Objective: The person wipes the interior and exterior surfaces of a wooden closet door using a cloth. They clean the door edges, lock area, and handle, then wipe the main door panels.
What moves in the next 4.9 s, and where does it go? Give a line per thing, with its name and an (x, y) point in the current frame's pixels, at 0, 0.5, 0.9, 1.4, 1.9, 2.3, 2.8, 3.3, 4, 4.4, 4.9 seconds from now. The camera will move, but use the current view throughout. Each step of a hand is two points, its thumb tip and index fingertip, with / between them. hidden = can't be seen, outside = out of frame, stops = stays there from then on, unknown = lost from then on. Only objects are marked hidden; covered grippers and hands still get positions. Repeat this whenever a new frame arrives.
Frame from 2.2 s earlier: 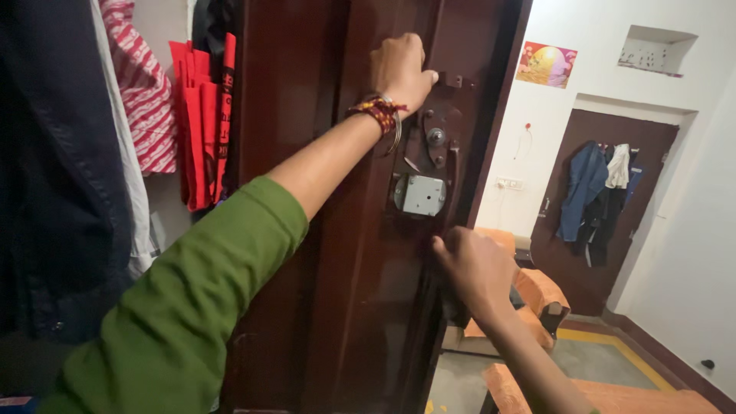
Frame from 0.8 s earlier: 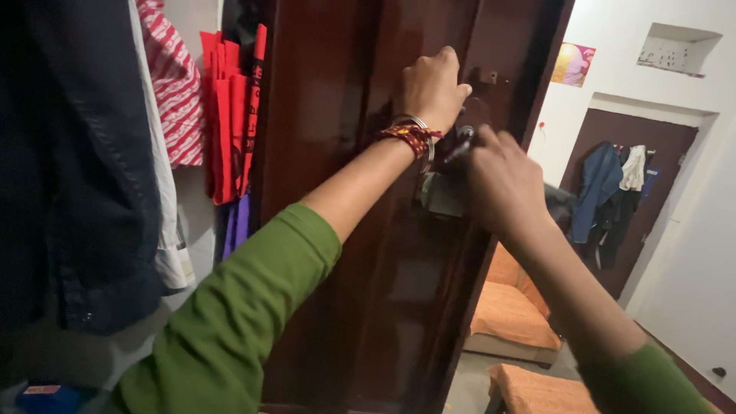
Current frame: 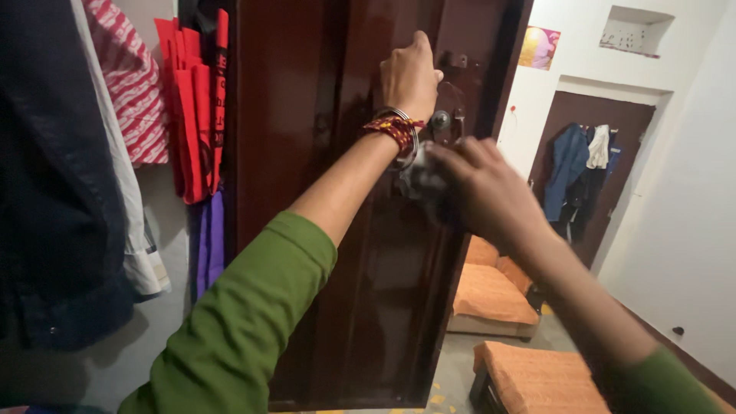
dark grey cloth: (435, 184) (448, 190) (518, 68) (497, 94) (480, 166) (476, 173) (452, 162) (491, 126) (496, 265) (465, 129) (415, 129)
dark brown closet door with lock and handle: (359, 207) (369, 199) (364, 177) (367, 169) (365, 179) (364, 185) (370, 180) (365, 179) (374, 189) (392, 184) (383, 178)
left hand: (438, 69)/(424, 60) (446, 74)/(428, 61) (443, 82)/(426, 72) (447, 80)/(429, 72) (443, 74)/(427, 69) (445, 77)/(428, 67) (444, 80)/(427, 72) (444, 84)/(427, 73) (436, 96)/(435, 88) (413, 107)/(385, 53) (394, 116)/(378, 70)
right hand: (440, 190)/(427, 150) (449, 199)/(433, 178) (526, 58)/(532, 16) (500, 99)/(490, 84) (483, 156)/(497, 155) (491, 170)/(481, 165) (456, 175)/(443, 149) (488, 121)/(503, 85) (489, 229)/(466, 191) (489, 100)/(492, 63) (424, 144)/(414, 121)

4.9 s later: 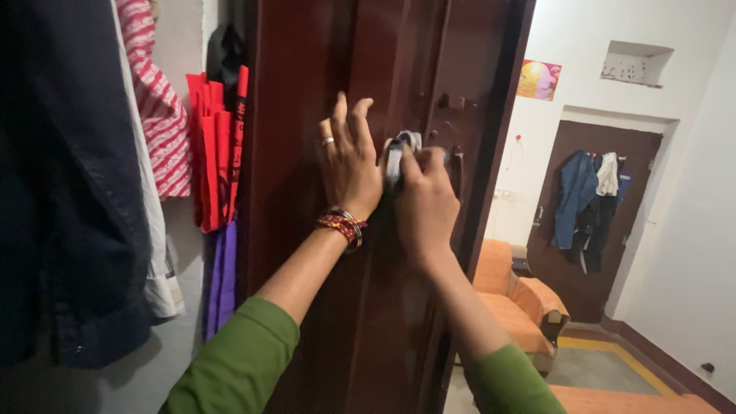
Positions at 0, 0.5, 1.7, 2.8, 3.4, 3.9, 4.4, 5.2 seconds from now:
dark grey cloth: (401, 159) (415, 261) (505, 215) (486, 313) (485, 323) (485, 338) (480, 323) (519, 211)
dark brown closet door with lock and handle: (368, 207) (384, 217) (386, 215) (377, 218) (384, 220) (380, 224) stops
left hand: (379, 143)/(363, 98) (408, 139)/(392, 110) (400, 162)/(385, 142) (397, 163)/(381, 148) (404, 165)/(387, 150) (405, 164)/(390, 149) (404, 165)/(390, 149) (399, 166)/(384, 150)
right hand: (411, 174)/(401, 151) (429, 281)/(417, 255) (508, 193)/(496, 176) (462, 242)/(481, 248) (462, 246)/(478, 251) (461, 259)/(478, 268) (464, 245)/(479, 253) (523, 157)/(537, 151)

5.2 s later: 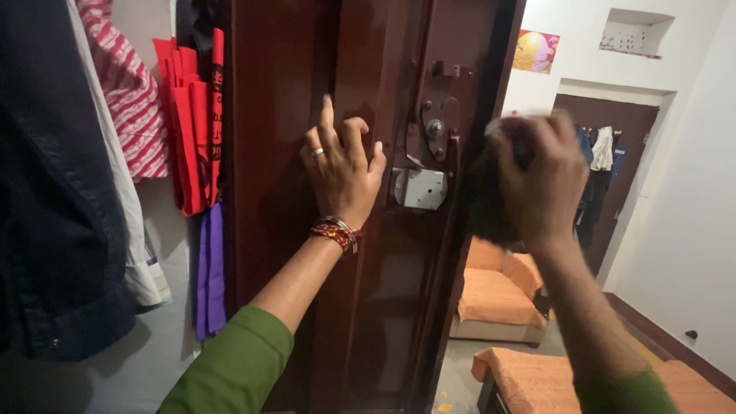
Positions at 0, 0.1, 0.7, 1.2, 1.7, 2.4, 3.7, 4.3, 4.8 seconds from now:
dark grey cloth: (492, 184) (496, 130) (474, 219) (500, 135) (472, 222) (448, 257) (400, 162) (405, 281) (403, 247)
dark brown closet door with lock and handle: (357, 205) (356, 205) (356, 210) (362, 210) (357, 211) (358, 212) (353, 218) (351, 216) (340, 218)
left hand: (377, 145)/(361, 130) (378, 144)/(362, 129) (380, 151)/(363, 138) (384, 150)/(367, 136) (381, 154)/(367, 140) (383, 154)/(368, 140) (366, 170)/(353, 152) (365, 200)/(353, 163) (352, 201)/(370, 177)
right hand: (495, 133)/(507, 126) (501, 119)/(515, 79) (460, 229)/(458, 208) (496, 147)/(509, 101) (458, 247)/(448, 221) (440, 257)/(450, 247) (387, 204)/(382, 175) (412, 322)/(399, 307) (413, 284)/(396, 267)

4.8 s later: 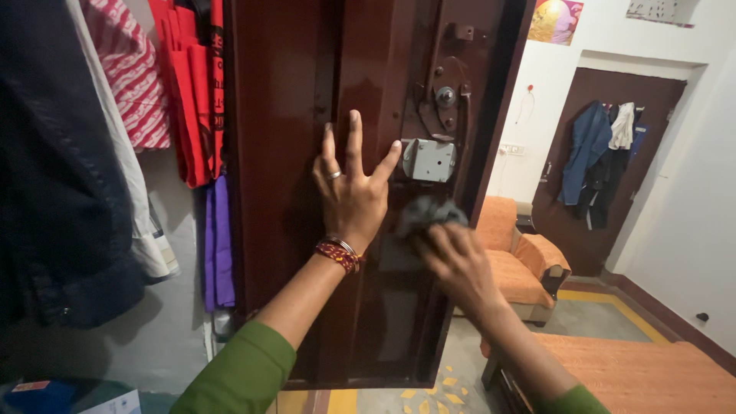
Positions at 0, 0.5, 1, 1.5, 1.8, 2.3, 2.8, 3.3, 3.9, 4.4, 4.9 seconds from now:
dark grey cloth: (428, 219) (406, 244) (382, 229) (417, 234) (415, 391) outside (299, 389) (176, 333) (141, 384) (425, 283) outside
dark brown closet door with lock and handle: (363, 186) (353, 191) (340, 200) (314, 219) (328, 235) (314, 240) (333, 231) (351, 205) (351, 205) (351, 205) (146, 370)
clear spray bottle with blue nozzle: (37, 398) (37, 398) (37, 398) (37, 398) (37, 398) (37, 398) (37, 398) outside outside outside hidden
left hand: (377, 169)/(396, 145) (371, 171)/(389, 150) (360, 175)/(379, 153) (325, 221)/(337, 188) (324, 269)/(336, 240) (317, 277)/(327, 246) (301, 287)/(317, 262) (73, 272)/(21, 233) outside (102, 354)/(14, 299) outside
right hand: (436, 256)/(419, 238) (423, 262)/(411, 233) (370, 265)/(376, 227) (411, 262)/(425, 230) (401, 358)/(414, 350) (343, 394)/(353, 391) (307, 322)/(298, 310) (194, 292)/(179, 279) (185, 344)/(132, 329) (435, 263)/(429, 242) (308, 367)/(270, 344)

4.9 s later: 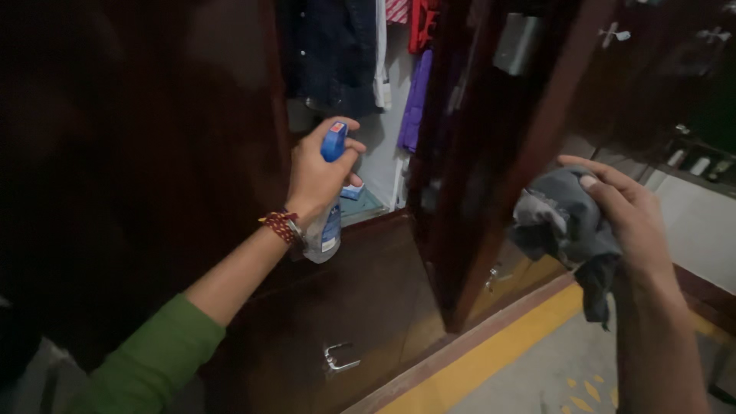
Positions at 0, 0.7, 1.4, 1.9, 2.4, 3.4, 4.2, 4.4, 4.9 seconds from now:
dark grey cloth: (568, 224) (245, 274) outside outside (153, 192) outside outside outside outside
dark brown closet door with lock and handle: (500, 138) (78, 116) (78, 116) (78, 116) (78, 116) outside outside outside outside
clear spray bottle with blue nozzle: (327, 195) (21, 303) outside outside outside outside hidden hidden hidden
left hand: (354, 151)/(359, 127) (128, 193)/(132, 149) outside outside (96, 157)/(110, 135) (172, 2)/outside outside outside outside
right hand: (587, 185)/(563, 166) (214, 248)/(206, 240) outside outside (160, 178)/(139, 146) outside outside outside outside

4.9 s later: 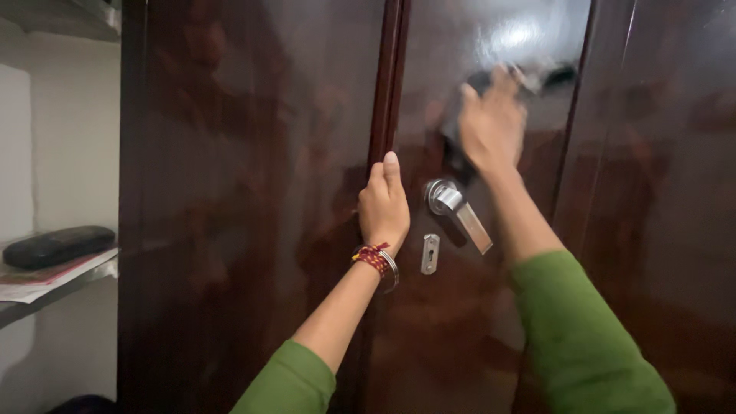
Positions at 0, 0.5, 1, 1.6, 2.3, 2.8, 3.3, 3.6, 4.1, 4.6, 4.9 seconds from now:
dark grey cloth: (489, 103) (521, 149) (403, 118) (424, 255) (505, 268) (346, 198) (431, 279) (457, 207) (447, 304) (377, 310) (371, 310)
dark brown closet door with lock and handle: (474, 213) (467, 231) (482, 244) (483, 253) (421, 245) (390, 246) (383, 264) (379, 261) (380, 258) (404, 264) (428, 265)
left hand: (389, 155)/(395, 181) (389, 159)/(397, 182) (398, 170)/(401, 173) (394, 159)/(401, 175) (308, 143)/(321, 148) (275, 137)/(285, 139) (263, 134)/(284, 146) (261, 133)/(277, 136) (275, 137)/(287, 144) (318, 140)/(330, 160) (344, 143)/(354, 167)
right hand: (469, 88)/(504, 66) (489, 162)/(521, 131) (422, 88)/(426, 54) (425, 282)/(420, 241) (502, 285)/(505, 250) (330, 203)/(361, 165) (428, 285)/(440, 254) (445, 206)/(475, 176) (435, 313)/(451, 276) (365, 313)/(395, 268) (354, 324)/(385, 273)

